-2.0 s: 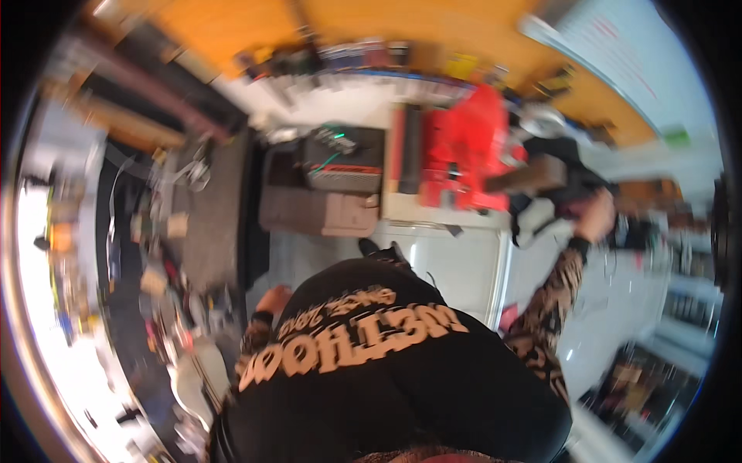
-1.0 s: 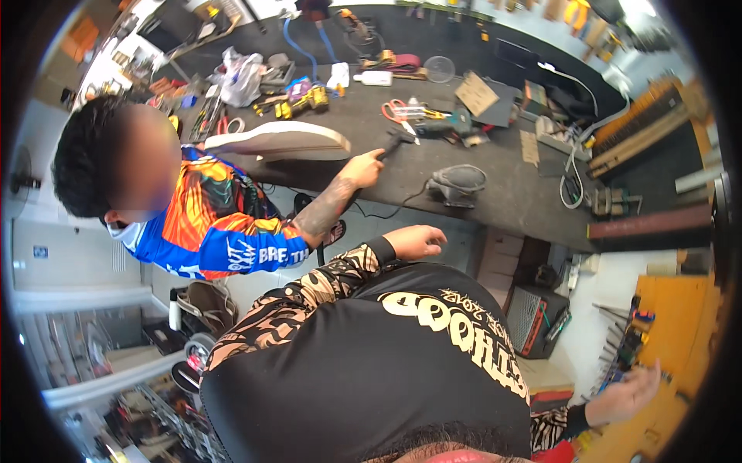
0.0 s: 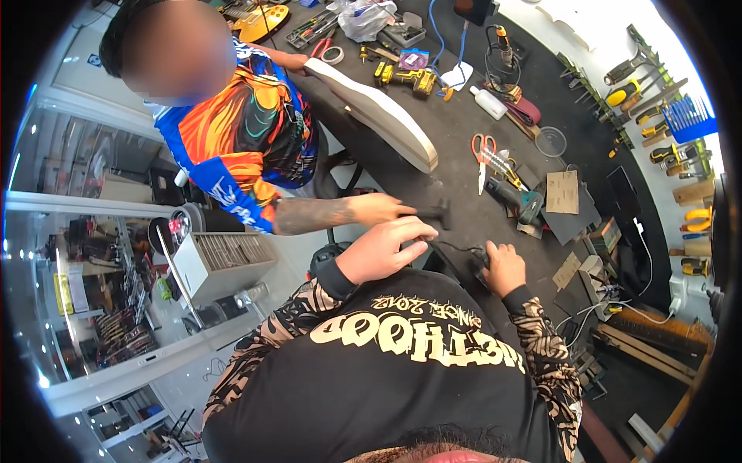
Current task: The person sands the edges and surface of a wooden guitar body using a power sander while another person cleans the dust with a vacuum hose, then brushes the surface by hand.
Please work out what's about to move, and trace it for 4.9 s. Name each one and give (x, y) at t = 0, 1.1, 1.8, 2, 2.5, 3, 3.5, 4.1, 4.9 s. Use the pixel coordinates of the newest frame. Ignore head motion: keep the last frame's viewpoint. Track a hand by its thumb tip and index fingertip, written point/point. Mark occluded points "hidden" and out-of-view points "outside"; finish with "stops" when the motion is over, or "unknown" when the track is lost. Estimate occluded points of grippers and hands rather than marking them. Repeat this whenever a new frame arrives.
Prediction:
pale wooden guitar body: (380, 118) (388, 137) (396, 142) (393, 135) (407, 134) (406, 134) (390, 153) (393, 151) (385, 148)
left hand: (424, 247)/(431, 236) (361, 109)/(362, 80) (371, 122)/(376, 89) (347, 101)/(353, 81) (332, 72)/(330, 59) (337, 79)/(323, 60) (336, 92)/(315, 68) (388, 149)/(381, 113) (348, 160)/(326, 129)
right hand: (485, 272)/(490, 249) (393, 116)/(401, 94) (389, 110)/(400, 97) (383, 107)/(400, 101) (393, 96)/(406, 97) (386, 107)/(394, 96) (386, 126)/(386, 101) (394, 115)/(391, 91) (367, 170)/(365, 136)

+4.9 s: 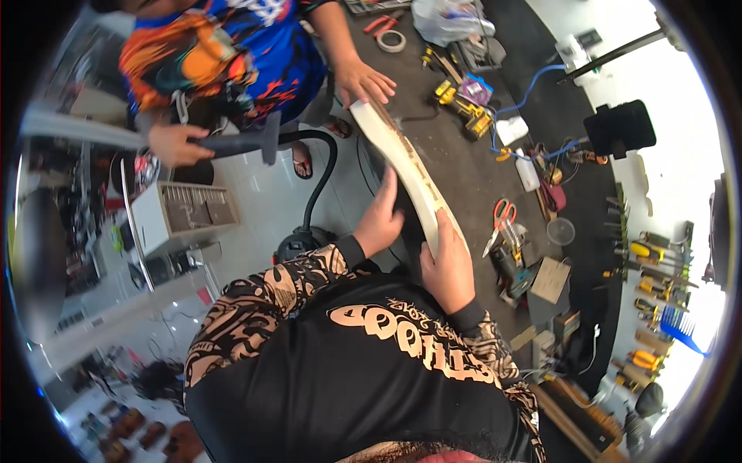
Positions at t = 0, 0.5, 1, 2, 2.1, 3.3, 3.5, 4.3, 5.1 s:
pale wooden guitar body: (412, 174) (407, 214) (410, 208) (411, 197) (412, 195) (459, 222) (451, 223) (439, 181) (439, 151)
dark gray power sander: hidden hidden hidden hidden hidden hidden hidden (355, 235) (367, 164)
left hand: (398, 211)/(385, 163) (427, 283)/(414, 244) (406, 228)/(387, 186) (398, 197)/(374, 155) (398, 198)/(375, 156) (492, 369)/(504, 360) (493, 364)/(504, 352) (319, 235)/(327, 221) (347, 167)/(330, 141)
right hand: (427, 248)/(440, 211) (432, 271)/(441, 237) (435, 275)/(442, 239) (438, 271)/(447, 238) (437, 270)/(446, 237) (466, 249)/(474, 220) (462, 252)/(470, 222) (463, 240)/(473, 207) (466, 208)/(475, 181)

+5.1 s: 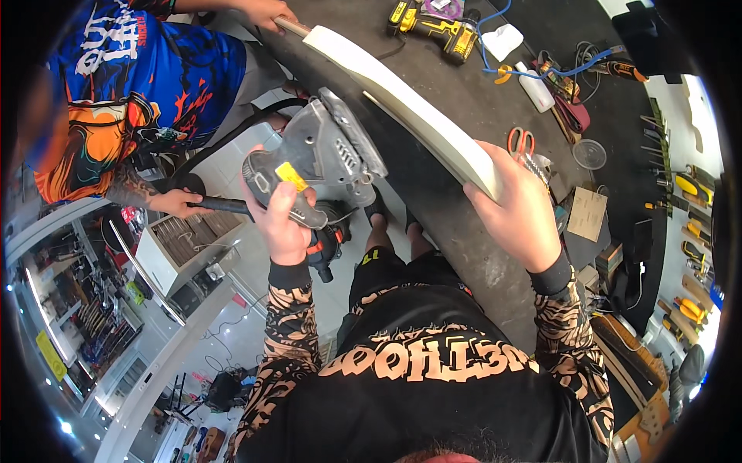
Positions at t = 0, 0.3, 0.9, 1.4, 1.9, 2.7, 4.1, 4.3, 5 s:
pale wooden guitar body: (412, 110) (416, 109) (427, 114) (430, 116) (429, 116) (429, 120) (457, 138) (459, 139) (485, 167)
dark gray power sander: (315, 162) (322, 131) (323, 108) (335, 112) (324, 109) (332, 117) (384, 144) (384, 142) (416, 167)
left hand: (285, 183)/(259, 149) (327, 162)/(251, 137) (336, 137)/(253, 123) (346, 140)/(269, 125) (337, 137)/(257, 121) (340, 142)/(267, 128) (390, 177)/(317, 141) (389, 175)/(317, 140) (412, 200)/(353, 158)
right hand: (473, 188)/(479, 144) (474, 188)/(480, 143) (478, 183)/(482, 137) (479, 183)/(481, 140) (476, 182)/(479, 137) (478, 182)/(480, 137) (484, 177)/(476, 130) (486, 182)/(473, 129) (492, 190)/(465, 119)

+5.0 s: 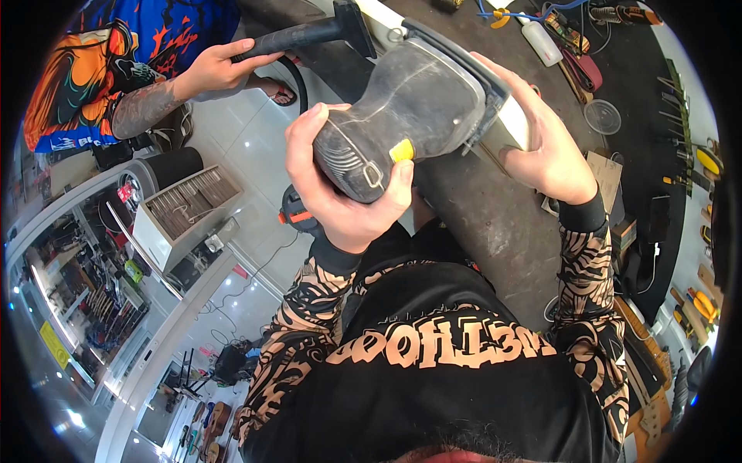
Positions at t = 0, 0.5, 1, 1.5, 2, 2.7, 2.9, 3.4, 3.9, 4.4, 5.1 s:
pale wooden guitar body: (501, 122) (505, 123) (499, 117) (516, 129) (505, 120) (476, 93) (484, 98) (469, 88) (465, 92) (452, 79) (506, 82)
dark gray power sander: (406, 116) (408, 112) (394, 109) (424, 121) (403, 111) (367, 77) (379, 84) (359, 81) (358, 87) (340, 135) (306, 279)
left hand: (403, 161)/(313, 104) (404, 158)/(315, 99) (401, 154)/(310, 99) (419, 167)/(334, 102) (404, 153)/(317, 90) (373, 112)/(284, 65) (382, 123)/(290, 71) (372, 117)/(278, 73) (370, 122)/(276, 85) (356, 181)/(252, 158) (303, 295)/(251, 283)
right hand: (511, 152)/(474, 59) (511, 149)/(471, 54) (510, 148)/(471, 54) (512, 147)/(471, 53) (511, 152)/(473, 59) (518, 153)/(478, 62) (520, 158)/(481, 66) (527, 164)/(486, 68) (524, 166)/(481, 70) (530, 173)/(492, 71) (550, 203)/(544, 102)

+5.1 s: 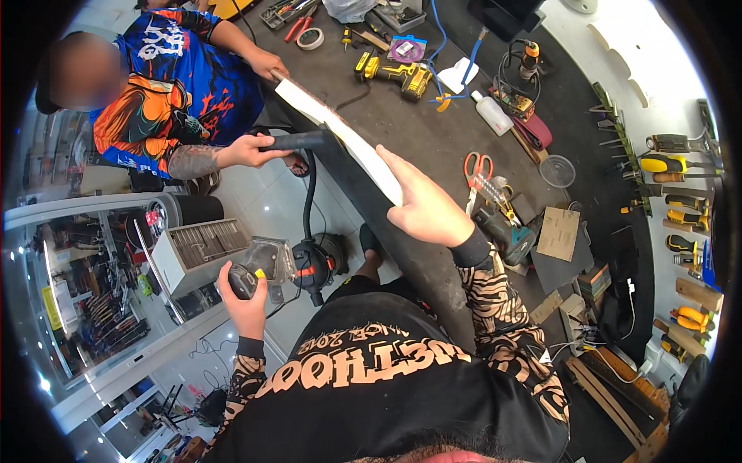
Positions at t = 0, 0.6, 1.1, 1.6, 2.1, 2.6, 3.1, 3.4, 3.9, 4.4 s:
pale wooden guitar body: (345, 141) (352, 146) (378, 160) (368, 154) (361, 153) (342, 132) (337, 121) stops
dark gray power sander: (262, 269) (288, 273) (305, 283) (309, 280) (307, 276) (297, 192) (294, 202) (305, 213) (308, 217) (301, 195)
left hand: (259, 279)/(229, 261) (285, 288)/(258, 265) (301, 296)/(275, 273) (306, 293)/(280, 270) (297, 286)/(273, 260) (283, 207)/(257, 176) (279, 220)/(254, 190) (289, 234)/(266, 197) (293, 238)/(273, 201) (288, 220)/(267, 181)
right hand: (395, 208)/(380, 146) (397, 210)/(387, 153) (404, 208)/(393, 152) (403, 208)/(395, 153) (401, 207)/(392, 153) (378, 181)/(373, 130) (373, 172)/(370, 126) (369, 166)/(371, 126) (364, 161)/(372, 133) (371, 171)/(368, 127)

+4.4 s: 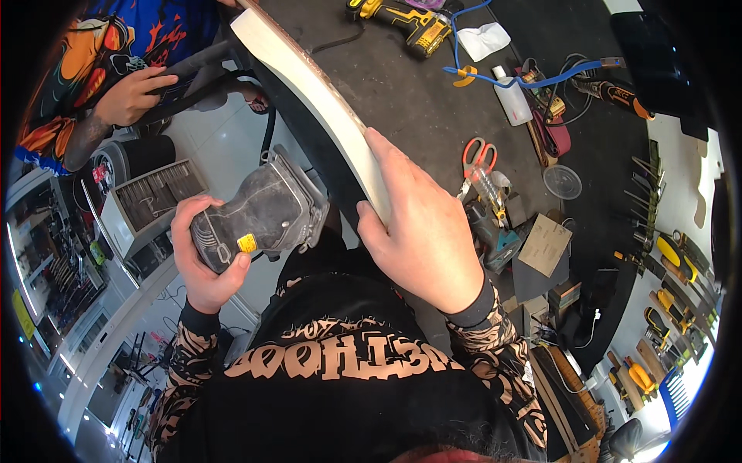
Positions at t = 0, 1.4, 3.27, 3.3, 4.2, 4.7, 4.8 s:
pale wooden guitar body: (322, 110) (310, 99) (290, 79) stops
dark gray power sander: (257, 218) (237, 173) (193, 97) (190, 96) (198, 99) (202, 104) (214, 108)
left hand: (242, 256)/(206, 199) (198, 195)/(179, 152) (198, 138)/(138, 122) (197, 137)/(137, 122) (202, 139)/(144, 124) (206, 140)/(149, 125) (220, 150)/(170, 127)
right hand: (370, 208)/(376, 131) (355, 218)/(352, 128) (348, 205)/(340, 110) (348, 204)/(340, 109) (350, 200)/(340, 108) stops

